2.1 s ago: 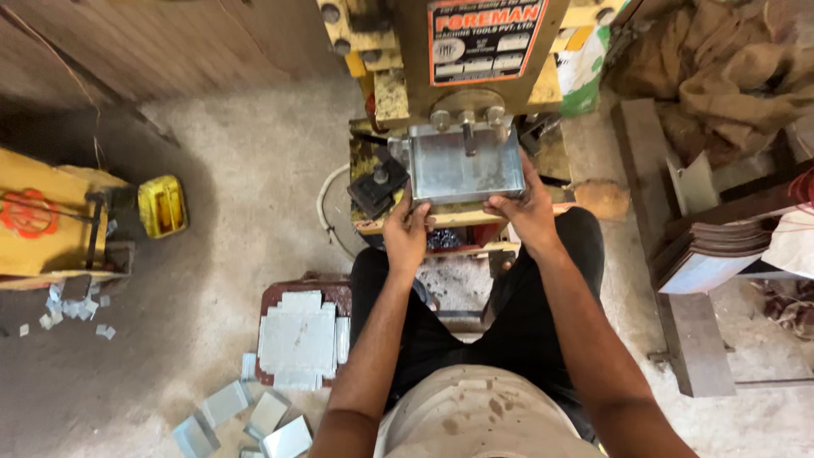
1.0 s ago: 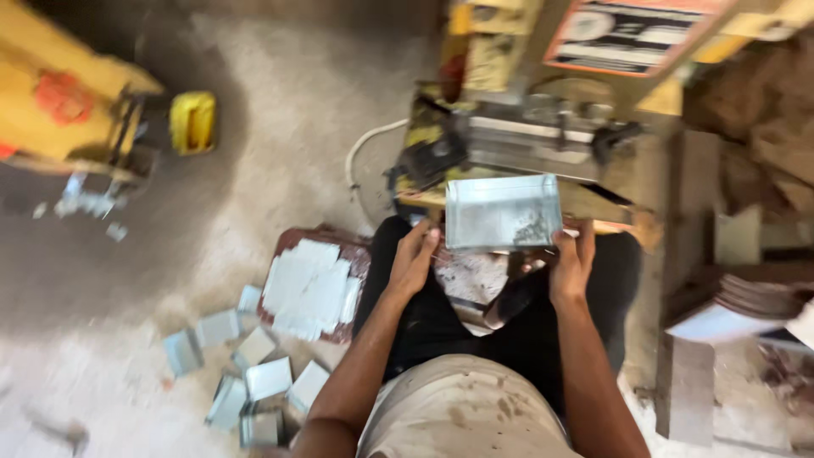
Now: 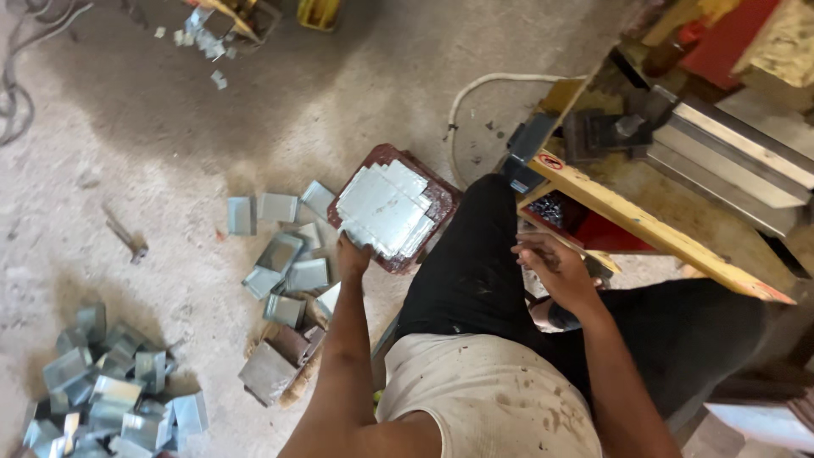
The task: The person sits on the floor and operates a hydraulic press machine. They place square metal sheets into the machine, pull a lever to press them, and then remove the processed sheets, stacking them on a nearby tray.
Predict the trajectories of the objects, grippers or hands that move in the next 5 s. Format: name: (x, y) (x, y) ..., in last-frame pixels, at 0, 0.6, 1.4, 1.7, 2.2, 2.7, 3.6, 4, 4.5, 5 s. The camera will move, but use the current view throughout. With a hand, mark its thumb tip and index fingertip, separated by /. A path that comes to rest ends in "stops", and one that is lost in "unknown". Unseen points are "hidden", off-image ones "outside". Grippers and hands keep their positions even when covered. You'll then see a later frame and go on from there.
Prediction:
notched metal sheet: (383, 207) (383, 207) (374, 203) (390, 188) (499, 128) (646, 189) (679, 182) (687, 181) (675, 166) (707, 212)
left hand: (373, 240)/(339, 221) (359, 231)/(339, 232) (344, 224)/(348, 231) (362, 192)/(358, 198) (430, 117)/(422, 119) (592, 226)/(587, 206) (607, 179)/(621, 174) (604, 154)/(625, 173) (613, 150)/(630, 181) (651, 203)/(652, 187)
right hand: (525, 255)/(520, 240) (554, 252)/(547, 241) (561, 250)/(552, 240) (556, 248)/(548, 237) (535, 263)/(534, 244) (679, 270)/(677, 252) (739, 265)/(756, 241) (783, 270)/(762, 237) (769, 207)/(749, 211) (682, 302)/(664, 288)

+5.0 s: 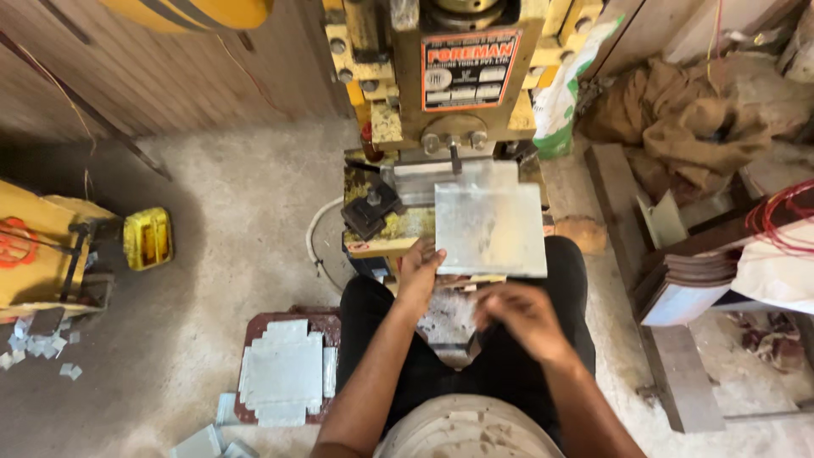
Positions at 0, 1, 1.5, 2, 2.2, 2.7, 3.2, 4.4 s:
notched metal sheet: (490, 226) (468, 210) (472, 193) (461, 207) (452, 204) (454, 205) (470, 197) (461, 194)
left hand: (443, 249)/(441, 237) (396, 239)/(411, 244) (382, 239)/(419, 240) (425, 244)/(430, 233) (417, 245)/(414, 229) (423, 271)/(438, 262) (462, 221)/(469, 235) (417, 233)/(402, 213)
right hand: (491, 302)/(477, 300) (531, 228)/(507, 230) (540, 206)/(507, 216) (488, 247)/(489, 239) (471, 251)/(465, 251) (471, 247)/(463, 252) (495, 249)/(486, 245) (479, 229)/(501, 193)

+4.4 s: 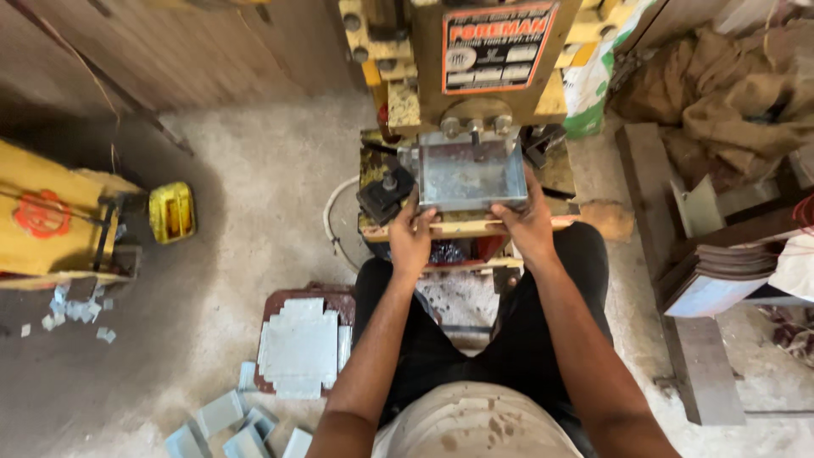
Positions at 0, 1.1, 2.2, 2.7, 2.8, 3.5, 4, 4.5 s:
notched metal sheet: (472, 174) (473, 221) outside stops
notched metal sheet: (299, 347) (299, 347) (299, 347) (299, 347) (299, 347) (304, 352) (285, 346) (345, 257)
left hand: (430, 211)/(416, 190) (437, 243)/(438, 235) (284, 406)/(299, 403) (301, 395)/(304, 398) (307, 396)/(290, 416) (294, 395)/(292, 405) (266, 370)/(242, 383) (280, 293)/(250, 286)
right hand: (496, 208)/(522, 169) (544, 214)/(543, 208) (400, 313)/(393, 304) (420, 303)/(412, 296) (420, 304)/(413, 296) (423, 306)/(417, 299) (427, 310)/(420, 303) (429, 324)/(418, 317)

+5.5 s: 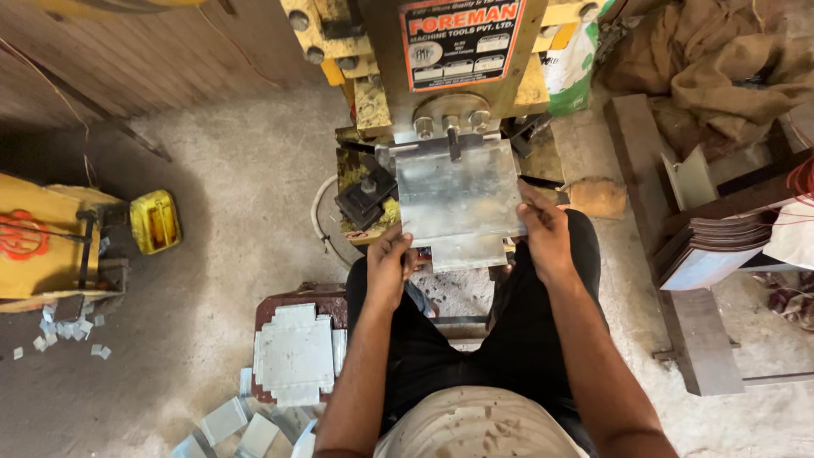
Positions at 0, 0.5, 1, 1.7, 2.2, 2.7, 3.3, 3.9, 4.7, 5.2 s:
notched metal sheet: (458, 196) (459, 195) (455, 182) (464, 215) (453, 192) (455, 192) (457, 180) (453, 181) (455, 156) (469, 204)
left hand: (410, 237)/(410, 220) (383, 222)/(412, 219) (391, 223)/(421, 210) (428, 239)/(423, 214) (409, 231)/(407, 214) (385, 222)/(403, 211) (383, 220)/(405, 198) (420, 228)/(412, 208) (452, 251)/(457, 243) (454, 235)/(461, 251)
right hand: (520, 206)/(519, 185) (538, 190)/(516, 186) (522, 172)/(513, 178) (536, 231)/(539, 206) (519, 225)/(508, 217) (536, 209)/(507, 219) (512, 171)/(506, 179) (468, 228)/(462, 227) (470, 228)/(473, 214) (538, 206)/(509, 208)

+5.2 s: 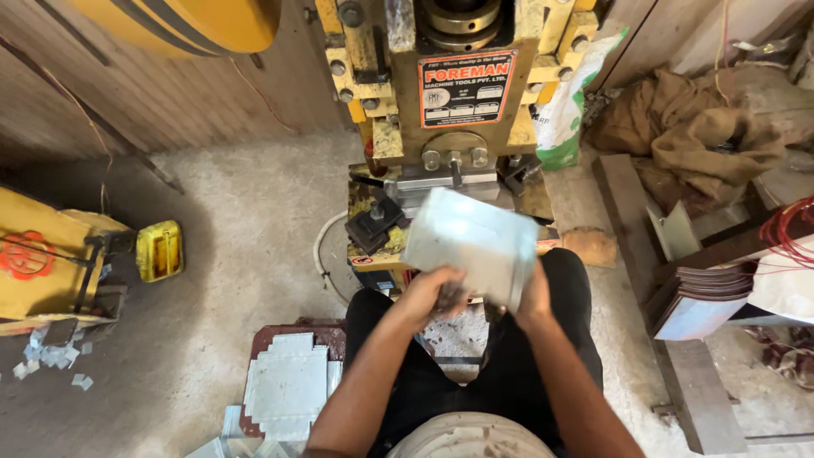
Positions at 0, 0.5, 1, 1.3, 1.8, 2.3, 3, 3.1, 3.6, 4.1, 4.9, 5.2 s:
notched metal sheet: (471, 246) (458, 235) (455, 209) (454, 203) (457, 207) (430, 272) outside (112, 446) stops
notched metal sheet: (287, 385) (287, 385) (287, 385) (287, 385) (287, 385) (287, 385) (287, 385) (287, 385) (279, 394) (303, 399) (322, 315) (402, 280)
left hand: (456, 272)/(462, 289) (410, 266)/(407, 242) (423, 243)/(406, 215) (424, 238)/(399, 216) (428, 238)/(399, 210) (391, 289)/(403, 308) outside (275, 455)/outside (301, 428)/(275, 441) (305, 427)/(320, 434) (298, 361)/(291, 370) (372, 324)/(372, 314)
right hand: (534, 250)/(508, 251) (507, 255)/(514, 236) (484, 243)/(504, 212) (482, 239)/(510, 207) (481, 232)/(510, 197) (498, 276)/(507, 256) (374, 353)/(367, 340) (381, 349)/(374, 336) (397, 339)/(392, 330) (401, 337)/(396, 330) (407, 352)/(397, 321) (452, 323)/(462, 288)

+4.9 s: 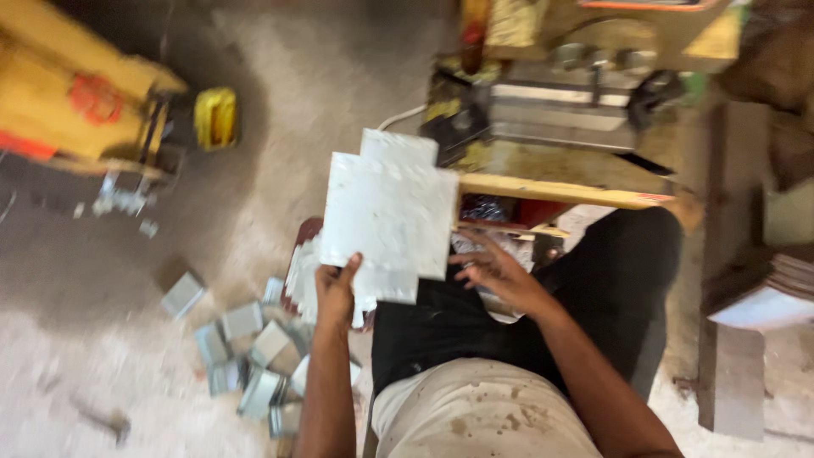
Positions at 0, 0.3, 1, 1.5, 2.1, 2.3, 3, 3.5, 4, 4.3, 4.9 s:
notched metal sheet: (388, 216) (488, 196) (560, 158) (560, 150) (565, 147) (558, 138) (572, 188) (546, 156) (558, 148) (555, 150) (588, 141)
left hand: (355, 257)/(346, 264) (442, 237)/(440, 225) (485, 175)/(490, 169) (490, 168)/(501, 159) (460, 145)/(499, 153) (461, 150)/(506, 147) (530, 193)/(524, 164) (488, 185)/(488, 167) (474, 161)/(494, 164) (460, 160)/(492, 166) (500, 160)/(516, 146)
right hand: (475, 273)/(468, 238) (535, 254)/(552, 216) (614, 190)/(627, 154) (623, 174)/(629, 148) (671, 162)/(641, 151) (667, 140)/(640, 141) (690, 222)/(685, 218) (602, 216)/(599, 202) (638, 195)/(607, 180) (638, 195)/(599, 185) (647, 162)/(640, 154)

